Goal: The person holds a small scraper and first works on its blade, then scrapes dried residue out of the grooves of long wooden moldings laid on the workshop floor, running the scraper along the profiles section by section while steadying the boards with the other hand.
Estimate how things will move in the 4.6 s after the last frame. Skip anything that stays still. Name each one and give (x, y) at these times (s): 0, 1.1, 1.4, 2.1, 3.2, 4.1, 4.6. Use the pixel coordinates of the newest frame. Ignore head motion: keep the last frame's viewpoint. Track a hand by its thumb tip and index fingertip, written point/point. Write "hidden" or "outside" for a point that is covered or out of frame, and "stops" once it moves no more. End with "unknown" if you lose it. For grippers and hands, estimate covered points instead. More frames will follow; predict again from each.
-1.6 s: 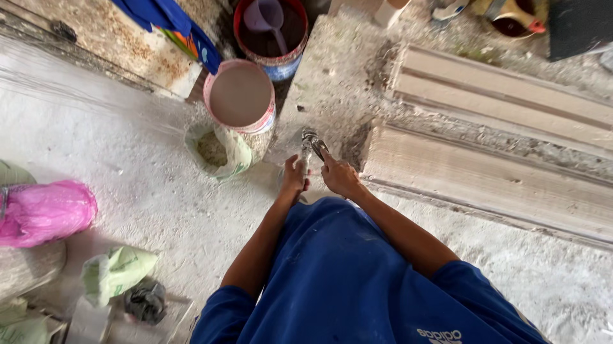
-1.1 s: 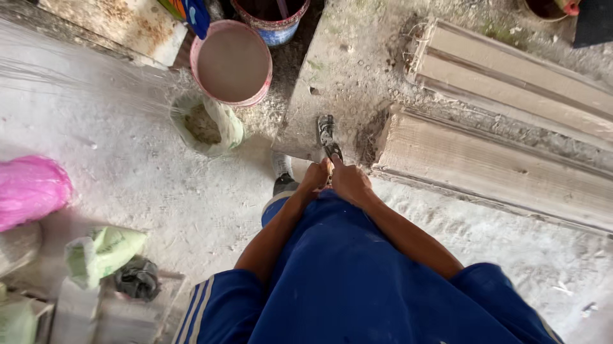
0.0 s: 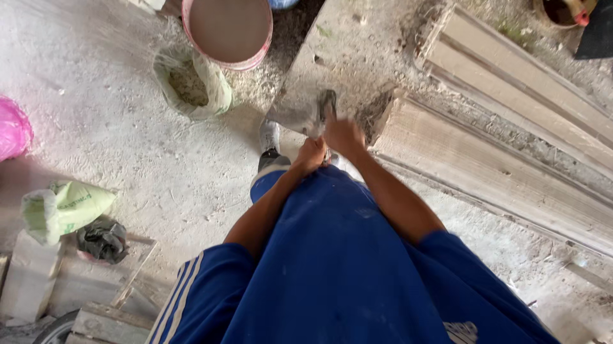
scraper with black and yellow handle: (323, 122) (321, 125) (314, 133) (299, 145) (271, 138) (298, 146) (303, 155)
scraper with red-tipped wooden handle: (331, 115) (351, 103) (352, 107) (313, 128) (306, 97) (324, 140) (329, 150)
left hand: (329, 127)/(327, 145) (320, 133)/(305, 136) (310, 143)/(299, 140) (295, 163)/(288, 148) (270, 157)/(262, 142) (303, 154)/(291, 145) (307, 165)/(296, 155)
right hand: (325, 136)/(329, 110) (336, 112)/(344, 97) (338, 116)/(340, 112) (314, 136)/(315, 127) (301, 90)/(314, 86) (314, 145)/(315, 137) (321, 151)/(323, 139)

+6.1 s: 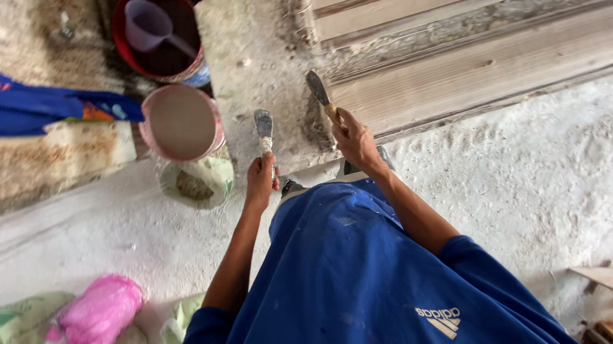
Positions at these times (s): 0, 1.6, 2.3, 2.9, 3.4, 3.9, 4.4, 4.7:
scraper with black and yellow handle: (266, 143) (407, 70) (412, 135) (352, 144) (345, 144) (351, 147) (346, 160) (353, 156)
scraper with red-tipped wooden handle: (327, 103) outside hidden hidden hidden hidden hidden hidden
left hand: (269, 152)/(274, 163) (424, 85)/(420, 92) (416, 182)/(403, 177) (407, 178)/(394, 175) (392, 197)/(381, 194) (391, 181)/(380, 178) (377, 179)/(367, 176) (347, 179)/(337, 175)
right hand: (336, 127)/(338, 110) outside (420, 139)/(419, 132) (367, 148)/(362, 140) (364, 147)/(359, 137) (366, 155)/(352, 142) (364, 161)/(337, 150) (367, 163)/(341, 150)

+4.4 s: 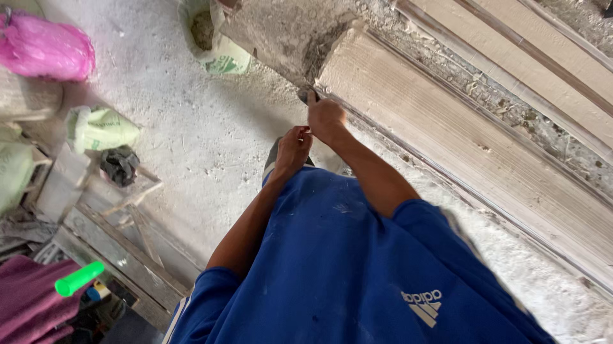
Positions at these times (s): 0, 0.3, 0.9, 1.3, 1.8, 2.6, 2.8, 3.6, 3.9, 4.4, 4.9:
scraper with black and yellow handle: (307, 97) (316, 102) (286, 84) (338, 191) (320, 141) (339, 150) (385, 180) (393, 187) (420, 205) (390, 187) (429, 213)
left hand: (310, 129)/(307, 122) (291, 104)/(290, 96) (271, 77)/(273, 72) (320, 99)/(332, 81) (314, 117)/(354, 86) (344, 125)/(377, 98) (384, 148)/(422, 124) (406, 164)/(436, 144) (407, 166)/(438, 146) (427, 179)/(463, 158) (429, 180)/(465, 162)
right hand: (318, 112)/(311, 84) (319, 118)/(313, 90) (285, 104)/(292, 85) (349, 171)/(356, 166) (335, 138)/(342, 143) (360, 152)/(368, 158) (400, 182)/(401, 179) (409, 191)/(407, 191) (433, 206)/(427, 204) (409, 189)/(411, 190) (445, 216)/(445, 215)

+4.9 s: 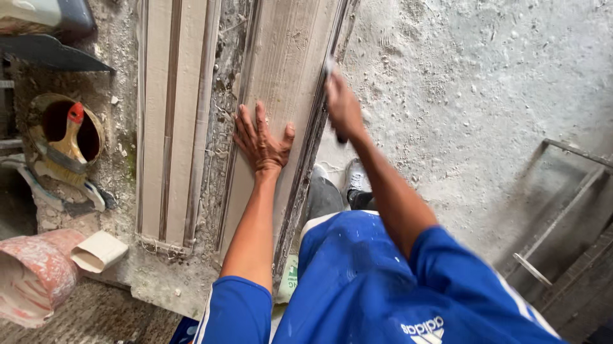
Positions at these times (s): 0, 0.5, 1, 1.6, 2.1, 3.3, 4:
scraper with black and yellow handle: (334, 97) (363, 5) (364, 3) (367, 18) outside (342, 77) (345, 60)
right hand: (328, 82)/(331, 72) outside outside outside/(352, 14) outside (339, 51)/(339, 44) (350, 11)/(337, 29)

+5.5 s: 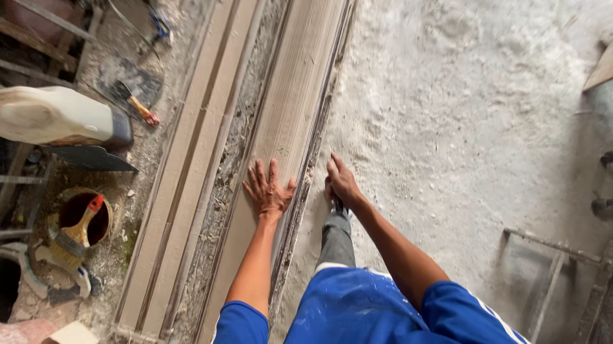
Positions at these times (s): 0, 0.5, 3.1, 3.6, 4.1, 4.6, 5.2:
scraper with black and yellow handle: (335, 186) (333, 128) (365, 8) (351, 51) (347, 47) (368, 17) outside
left hand: (295, 176)/(272, 154) (293, 189)/(272, 168) (319, 63)/(301, 45) outside outside outside outside
right hand: (326, 162)/(328, 151) (326, 104)/(323, 120) outside (344, 27)/(343, 30) (342, 32)/(342, 34) outside outside

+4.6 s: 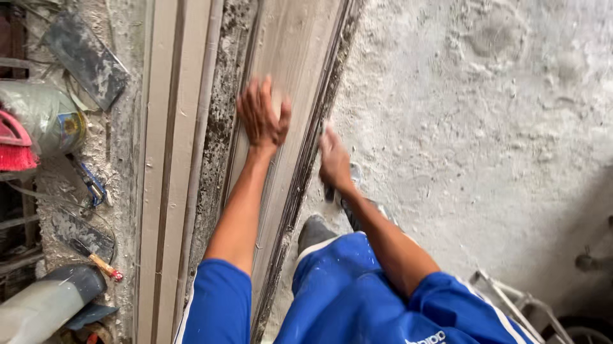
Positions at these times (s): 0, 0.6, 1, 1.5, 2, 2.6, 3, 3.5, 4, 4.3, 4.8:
scraper with black and yellow handle: (329, 162) (333, 122) (349, 72) outside (343, 104) (327, 255) (323, 312) (304, 304) (292, 287) (290, 275) (299, 234)
left hand: (291, 92)/(268, 67) (302, 84)/(281, 55) (300, 79)/(280, 49) (281, 59)/(260, 46) (322, 197)/(305, 204) (336, 307)/(326, 319) outside outside (311, 342)/outside (306, 331)/(300, 341) (312, 283)/(303, 295)
right hand: (326, 131)/(333, 120) (329, 97)/(336, 88) (343, 23)/(341, 28) outside (323, 119)/(332, 110) (320, 270)/(324, 260) (323, 322)/(323, 312) (304, 316)/(307, 306) (292, 299)/(295, 289) (289, 288)/(291, 277) (292, 248)/(291, 237)

